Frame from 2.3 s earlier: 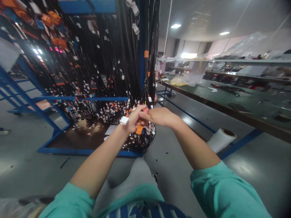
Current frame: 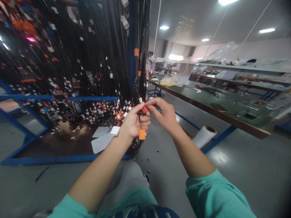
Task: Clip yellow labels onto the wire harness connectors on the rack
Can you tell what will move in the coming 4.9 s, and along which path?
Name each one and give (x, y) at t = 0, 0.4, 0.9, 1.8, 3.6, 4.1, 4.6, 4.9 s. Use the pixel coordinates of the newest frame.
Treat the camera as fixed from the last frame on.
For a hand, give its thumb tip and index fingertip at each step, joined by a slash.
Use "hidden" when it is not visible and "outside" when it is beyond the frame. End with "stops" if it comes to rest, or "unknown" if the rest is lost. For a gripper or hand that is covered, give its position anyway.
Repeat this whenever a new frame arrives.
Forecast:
black wire harness with colored connectors: (142, 121) (140, 121) (140, 121) (143, 121) (140, 117) (138, 117) (139, 120) (135, 122)
left hand: (143, 104)/(147, 115) (144, 102)/(144, 113) (145, 105)/(140, 111) (143, 103)/(145, 112) (141, 106)/(142, 107) (139, 108)/(141, 108) (137, 104)/(138, 112) (134, 104)/(135, 114)
right hand: (150, 106)/(146, 107) (147, 107)/(148, 107) (151, 107)/(147, 107) (150, 112)/(149, 114) (142, 118)/(139, 118) (141, 119)/(141, 121) (150, 108)/(149, 111) (150, 108)/(149, 107)

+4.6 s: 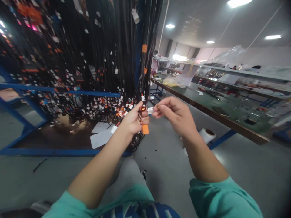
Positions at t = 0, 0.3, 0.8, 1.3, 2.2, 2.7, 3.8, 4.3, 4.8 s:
black wire harness with colored connectors: (144, 118) (139, 120) (137, 121) (138, 122) (140, 123) (140, 122) (140, 122) (140, 123) (134, 124)
left hand: (142, 102)/(143, 109) (139, 101)/(140, 111) (144, 118)/(148, 114) (144, 108)/(140, 117) (147, 109)/(140, 117) (148, 111)/(140, 117) (147, 111)/(141, 119) (149, 115)/(139, 120) (135, 107)/(132, 117)
right hand: (158, 106)/(156, 109) (157, 106)/(156, 105) (152, 113)/(148, 111) (149, 118)/(149, 116) (148, 117)/(146, 120) (150, 117)/(147, 121) (151, 118)/(148, 121) (147, 121)/(146, 121) (152, 107)/(151, 108)

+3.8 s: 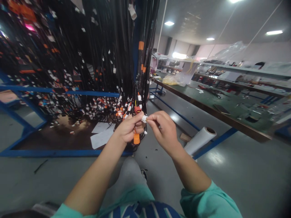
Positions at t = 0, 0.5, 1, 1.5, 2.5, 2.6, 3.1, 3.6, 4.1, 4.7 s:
black wire harness with colored connectors: (139, 124) (139, 124) (133, 125) (126, 119) (131, 121) (133, 121) (134, 123) (135, 126) (136, 126) (138, 128)
left hand: (146, 112)/(139, 120) (148, 116)/(138, 121) (133, 108)/(130, 118) (122, 106)/(121, 111) (125, 98)/(131, 109) (125, 103)/(133, 113) (135, 114)/(141, 120) (139, 120)/(141, 121) (135, 120)/(141, 119) (137, 119)/(145, 119)
right hand: (150, 119)/(147, 122) (146, 122)/(145, 122) (151, 107)/(150, 108) (137, 115)/(136, 108) (123, 139)/(126, 121) (128, 133)/(129, 122) (129, 128)/(131, 120) (141, 126)/(145, 107) (143, 132)/(141, 130) (143, 131)/(141, 134)

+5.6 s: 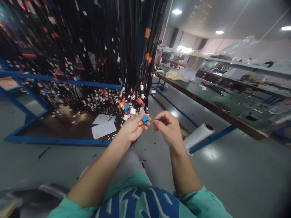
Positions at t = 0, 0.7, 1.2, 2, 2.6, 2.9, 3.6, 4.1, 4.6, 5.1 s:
black wire harness with colored connectors: (142, 120) (143, 121) (144, 122) (145, 123) (142, 122) (141, 122) (142, 122) (142, 122) (137, 123) (139, 121)
left hand: (143, 111)/(148, 116) (146, 114)/(149, 119) (148, 113)/(148, 121) (148, 114)/(149, 123) (142, 113)/(149, 115) (141, 114)/(148, 113) (142, 115)/(154, 113) (142, 115)/(151, 115) (140, 112)/(141, 123) (140, 118)/(144, 120)
right hand: (153, 121)/(155, 121) (152, 123)/(151, 122) (150, 122)/(150, 122) (148, 122)/(150, 121) (147, 123)/(144, 123) (149, 122)/(143, 120) (146, 124)/(144, 124) (147, 126)/(146, 127) (152, 128)/(154, 128) (154, 125)/(152, 124)

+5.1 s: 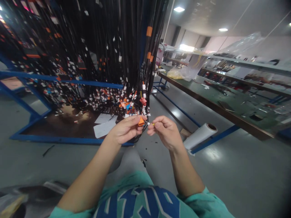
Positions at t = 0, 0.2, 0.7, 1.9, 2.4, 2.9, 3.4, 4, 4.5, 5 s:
black wire harness with colored connectors: (141, 121) (142, 121) (144, 123) (146, 124) (147, 125) (147, 126) (148, 127) (149, 129) (141, 139) (128, 138)
bundle of black wire harnesses: (150, 37) (150, 37) (150, 37) (150, 37) (150, 37) (150, 37) (150, 37) (150, 37) (138, 28) (126, 14)
left hand: (142, 117)/(145, 119) (143, 116)/(147, 119) (146, 116)/(147, 123) (149, 116)/(147, 125) (149, 116)/(148, 125) (150, 119)/(148, 126) (152, 123)/(148, 128) (158, 133)/(153, 140) (147, 151)/(142, 157) (117, 134)/(112, 119)
right hand: (155, 124)/(153, 123) (153, 127)/(154, 126) (150, 128)/(151, 127) (147, 126)/(147, 128) (148, 126)/(148, 128) (147, 128)/(150, 129) (145, 130)/(150, 126) (160, 102)/(158, 100) (139, 85)/(136, 78) (130, 85)/(132, 73)

